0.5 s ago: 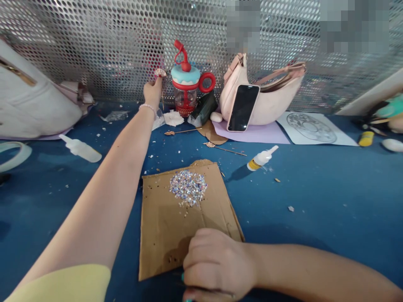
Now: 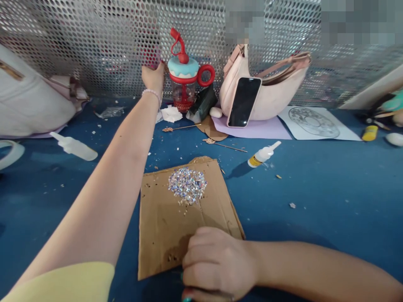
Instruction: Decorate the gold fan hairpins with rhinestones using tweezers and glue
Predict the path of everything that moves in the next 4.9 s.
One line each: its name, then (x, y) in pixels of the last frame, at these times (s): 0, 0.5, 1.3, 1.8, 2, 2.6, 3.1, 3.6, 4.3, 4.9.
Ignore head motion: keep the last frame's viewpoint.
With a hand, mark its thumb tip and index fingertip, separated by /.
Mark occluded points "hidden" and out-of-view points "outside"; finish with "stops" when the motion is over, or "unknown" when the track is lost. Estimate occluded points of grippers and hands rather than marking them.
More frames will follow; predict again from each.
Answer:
gold fan hairpin with rhinestones: hidden hidden hidden (163, 101) (189, 207) (190, 234) (188, 230) (187, 229) (187, 232) (174, 250)
metal tweezers: (211, 292) (209, 291) (205, 289) (231, 238) (242, 218) (219, 226) (214, 223) (214, 224) (219, 230) (209, 250)
right hand: outside/(186, 283) outside/(185, 283) (179, 300)/(184, 281) (207, 263)/(186, 254) (218, 205)/(204, 207) (200, 225)/(184, 221) (198, 227)/(182, 217) (198, 226)/(185, 217) (195, 228)/(182, 219) (194, 248)/(173, 233)

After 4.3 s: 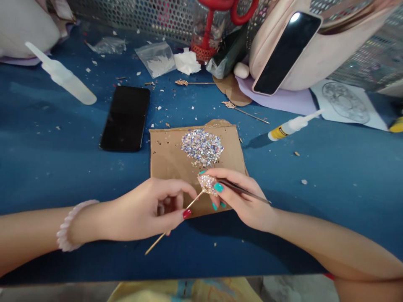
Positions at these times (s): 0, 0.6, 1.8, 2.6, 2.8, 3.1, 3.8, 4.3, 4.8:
gold fan hairpin with rhinestones: (204, 190) (190, 204) (191, 201) (193, 175) stops
metal tweezers: (242, 190) (234, 207) (239, 163) (238, 163) (238, 165) (240, 157) (239, 160) stops
left hand: (190, 211)/(196, 206) (185, 213)/(177, 224) (185, 215)/(178, 218) (185, 191)/(202, 182) (185, 189)/(203, 182) (185, 191)/(203, 182) (184, 194)/(202, 185) stops
right hand: (214, 186)/(200, 178) (216, 203)/(192, 189) (218, 161)/(219, 163) (216, 163)/(218, 163) (217, 165)/(218, 165) (221, 156)/(221, 159) (219, 160)/(220, 161) (225, 156)/(222, 160) (222, 160)/(222, 162)

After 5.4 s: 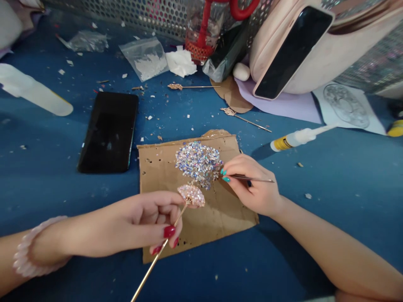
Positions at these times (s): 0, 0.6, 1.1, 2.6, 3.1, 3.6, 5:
metal tweezers: (246, 178) (245, 187) (246, 184) (244, 181) (248, 171) (243, 183) (245, 182)
right hand: (227, 175)/(224, 178) (223, 184)/(221, 187) (225, 180)/(221, 182) (221, 179)/(219, 182) (226, 169)/(221, 170) (219, 181)/(220, 183) (221, 178)/(221, 182)

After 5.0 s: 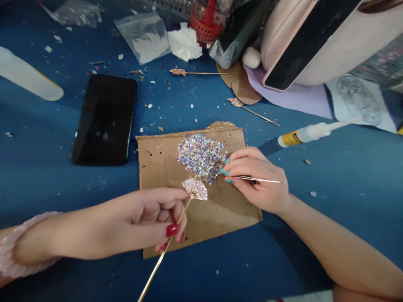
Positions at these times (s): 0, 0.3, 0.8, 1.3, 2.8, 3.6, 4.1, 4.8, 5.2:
gold fan hairpin with rhinestones: (192, 195) (192, 195) (192, 195) (192, 195) (191, 190) (190, 190) (189, 188) (187, 182) (187, 182)
metal tweezers: (252, 179) (251, 180) (251, 179) (250, 179) (251, 203) (252, 201) (253, 200) (245, 193) (244, 193)
left hand: (179, 224)/(201, 210) (180, 223)/(201, 210) (177, 224)/(203, 201) (178, 225)/(195, 220) (178, 222)/(189, 215) (178, 222)/(191, 215) (177, 222)/(181, 222) (182, 216)/(191, 204) (181, 218)/(189, 205)
right hand: (225, 174)/(226, 178) (226, 175)/(226, 179) (224, 176)/(226, 180) (223, 176)/(224, 180) (218, 199)/(219, 198) (220, 199)/(220, 198) (220, 198)/(220, 196) (215, 191)/(217, 191) (215, 192)/(216, 193)

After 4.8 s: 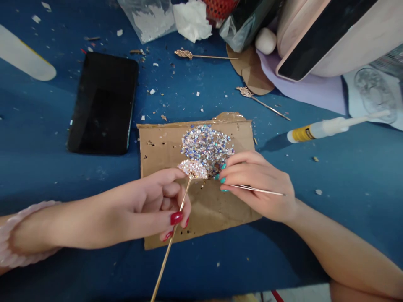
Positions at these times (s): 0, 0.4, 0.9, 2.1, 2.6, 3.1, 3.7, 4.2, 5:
metal tweezers: (252, 189) (252, 189) (253, 190) (253, 191) (252, 191) (271, 197) (259, 191) (255, 196) (253, 201)
left hand: (186, 210)/(195, 198) (185, 212)/(193, 199) (186, 212)/(193, 200) (187, 212)/(196, 197) (186, 211)/(197, 195) (186, 218)/(196, 199) (185, 218)/(205, 193) (185, 216)/(199, 203) (187, 215)/(200, 208)
right hand: (219, 186)/(223, 186) (220, 186)/(222, 188) (219, 187)/(222, 188) (218, 188)/(221, 188) (218, 188)/(221, 188) (227, 193)/(232, 195) (213, 184)/(218, 188) (213, 187)/(216, 190) (210, 186)/(214, 193)

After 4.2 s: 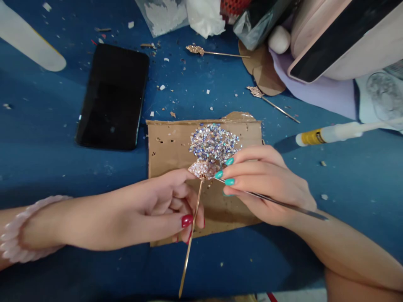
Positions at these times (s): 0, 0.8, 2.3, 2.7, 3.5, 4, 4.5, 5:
gold fan hairpin with rhinestones: (203, 176) (202, 176) (200, 215) stops
metal tweezers: (269, 199) (266, 204) (259, 168) (249, 169) (251, 163) (251, 160) stops
left hand: (195, 216)/(208, 203) (197, 215)/(209, 208) (196, 226)/(196, 233) (193, 228)/(201, 232) (195, 228)/(206, 235) (199, 227)/(206, 233) (194, 222)/(202, 225) (194, 226)/(202, 227)
right hand: (224, 188)/(227, 191) (220, 187)/(225, 194) (225, 166)/(231, 171) (222, 164)/(225, 169) (224, 157)/(223, 162) stops

